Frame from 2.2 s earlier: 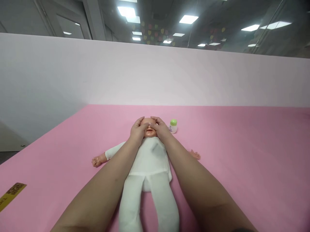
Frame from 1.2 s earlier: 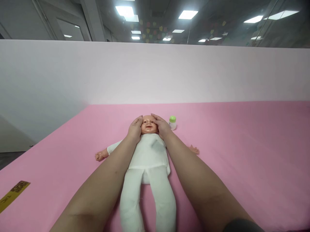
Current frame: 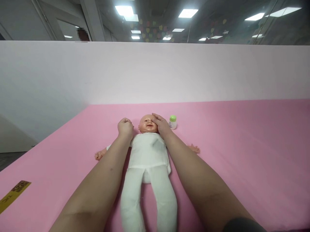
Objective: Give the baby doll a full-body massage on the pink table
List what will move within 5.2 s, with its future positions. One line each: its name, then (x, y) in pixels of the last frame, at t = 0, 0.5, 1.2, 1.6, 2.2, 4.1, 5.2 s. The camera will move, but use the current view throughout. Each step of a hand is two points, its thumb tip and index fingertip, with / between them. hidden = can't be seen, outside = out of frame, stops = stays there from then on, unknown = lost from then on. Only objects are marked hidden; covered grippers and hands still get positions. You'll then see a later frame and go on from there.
left hand: (133, 127)/(131, 123) (133, 122)/(133, 123) (130, 121)/(132, 123) (131, 124)/(128, 119) (127, 121)/(123, 119) (136, 105)/(153, 111) (132, 105)/(139, 104)
right hand: (152, 119)/(152, 114) (152, 119)/(152, 114) (152, 119)/(152, 114) (152, 119)/(152, 114) (152, 118)/(152, 114) (131, 129)/(130, 129) (127, 124)/(130, 128)

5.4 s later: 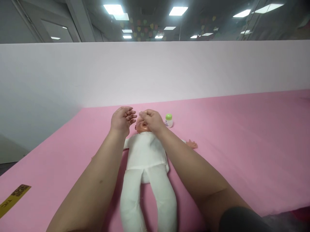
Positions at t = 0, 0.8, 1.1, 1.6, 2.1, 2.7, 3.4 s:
left hand: (130, 109)/(132, 109) (144, 119)/(141, 115) (140, 119)/(140, 116) (143, 120)/(140, 117) (140, 119)/(140, 116) (144, 120)/(140, 116) (142, 119)/(140, 116)

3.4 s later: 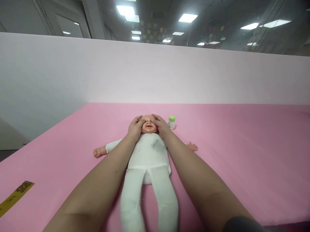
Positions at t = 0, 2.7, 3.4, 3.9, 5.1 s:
left hand: (145, 119)/(143, 116) (144, 119)/(142, 116) (144, 118)/(142, 116) (146, 119)/(143, 116) (148, 126)/(141, 116)
right hand: (151, 120)/(152, 114) (152, 119)/(151, 115) (149, 120)/(151, 115) (150, 119)/(151, 115) (148, 130)/(155, 113)

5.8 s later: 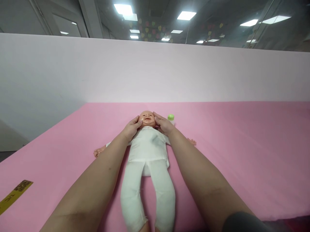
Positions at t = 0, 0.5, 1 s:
right hand: (153, 117)/(153, 112) (149, 123)/(153, 111) (152, 118)/(152, 112)

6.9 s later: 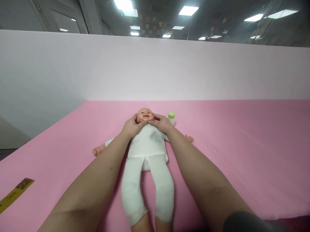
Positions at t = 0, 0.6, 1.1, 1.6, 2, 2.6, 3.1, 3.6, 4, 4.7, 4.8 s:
right hand: (149, 122)/(151, 114) (171, 116)/(168, 112) (169, 125)/(169, 113) (170, 122)/(169, 113) (162, 119)/(164, 109) (115, 162)/(121, 139) (118, 156)/(126, 131) (115, 160)/(123, 131) (109, 172)/(118, 135) (111, 177)/(117, 136) (111, 176)/(118, 136)

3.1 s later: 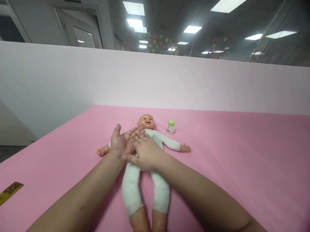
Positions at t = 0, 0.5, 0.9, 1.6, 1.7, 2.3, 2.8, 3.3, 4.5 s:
left hand: (121, 124)/(139, 126) (123, 124)/(141, 127) (117, 123)/(131, 123) (117, 123)/(131, 123) (119, 123)/(133, 124) (119, 123)/(132, 123) (118, 123)/(131, 123) (127, 124)/(138, 125) (147, 134)/(147, 130)
right hand: (120, 157)/(129, 135) (118, 161)/(126, 135) (112, 171)/(122, 138) (114, 175)/(122, 139) (114, 174)/(122, 139) (114, 178)/(123, 135) (115, 175)/(123, 138) (133, 151)/(133, 138) (148, 172)/(140, 153)

